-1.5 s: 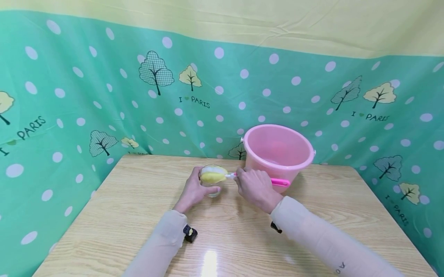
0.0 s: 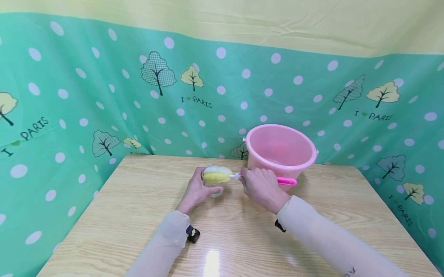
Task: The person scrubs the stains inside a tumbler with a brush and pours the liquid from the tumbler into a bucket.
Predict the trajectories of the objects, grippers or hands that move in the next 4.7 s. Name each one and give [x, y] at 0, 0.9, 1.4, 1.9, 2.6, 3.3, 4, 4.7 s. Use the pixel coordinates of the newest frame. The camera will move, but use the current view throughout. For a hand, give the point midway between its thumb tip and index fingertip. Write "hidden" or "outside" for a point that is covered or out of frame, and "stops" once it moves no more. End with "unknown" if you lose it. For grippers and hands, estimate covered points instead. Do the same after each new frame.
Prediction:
sponge brush with pink handle: [240, 176] [242, 176] [242, 176] [243, 179] [245, 180] [251, 181] [256, 183] [258, 186]
right hand: [241, 181] [243, 180] [243, 181] [244, 184] [244, 184] [250, 186] [256, 189] [258, 192]

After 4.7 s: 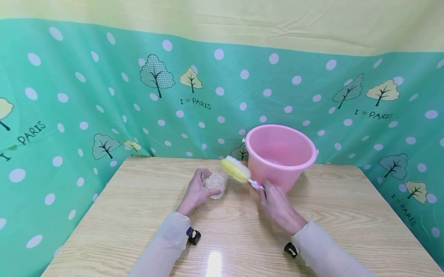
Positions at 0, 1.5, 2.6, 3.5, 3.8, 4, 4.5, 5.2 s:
sponge brush with pink handle: [258, 186] [255, 194] [253, 196] [254, 199] stops
right hand: [258, 192] [253, 197] [252, 201] [254, 205] [254, 206] [255, 206] [258, 203] [265, 200]

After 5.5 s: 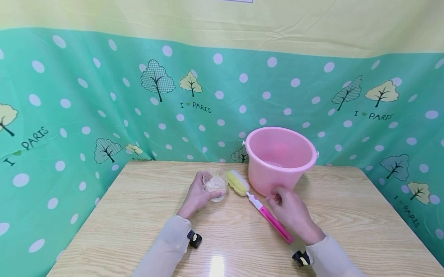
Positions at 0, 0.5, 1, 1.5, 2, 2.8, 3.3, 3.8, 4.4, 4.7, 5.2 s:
right hand: [268, 201] [274, 194] [286, 186] [295, 179] [304, 168] [305, 164] stops

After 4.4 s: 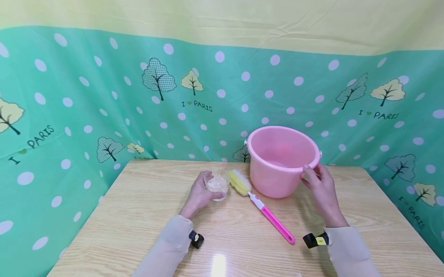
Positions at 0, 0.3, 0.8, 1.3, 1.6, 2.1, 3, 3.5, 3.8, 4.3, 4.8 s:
clear glass tumbler: [218, 185] [217, 185] [216, 183] [216, 180] [218, 178] [223, 174] [228, 163] [230, 157] [231, 153] [235, 150] [238, 147]
left hand: [215, 184] [215, 184] [213, 181] [214, 178] [217, 176] [223, 173] [227, 162] [228, 156] [228, 152] [233, 149] [237, 146]

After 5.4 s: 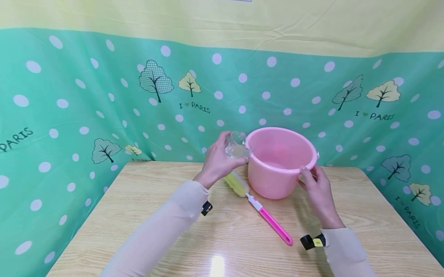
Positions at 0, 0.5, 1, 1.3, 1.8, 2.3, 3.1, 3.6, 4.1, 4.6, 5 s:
clear glass tumbler: [237, 147] [238, 146] [239, 145] [240, 144] [241, 143] [242, 143] stops
left hand: [237, 145] [238, 144] [240, 143] [241, 143] [242, 142] [243, 142] stops

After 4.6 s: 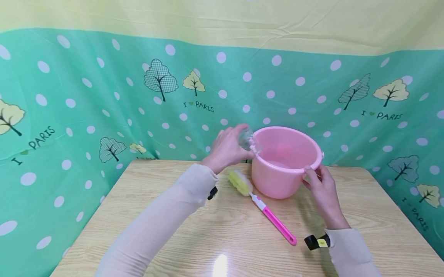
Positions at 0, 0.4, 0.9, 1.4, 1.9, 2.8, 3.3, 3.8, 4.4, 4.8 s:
clear glass tumbler: [249, 141] [250, 141] [250, 141] [251, 141] [252, 141] [253, 141] [254, 141] [255, 142] [257, 141] [259, 141]
left hand: [249, 140] [250, 140] [250, 140] [251, 140] [251, 140] [253, 141] [254, 141] [255, 141] [256, 141] [259, 141]

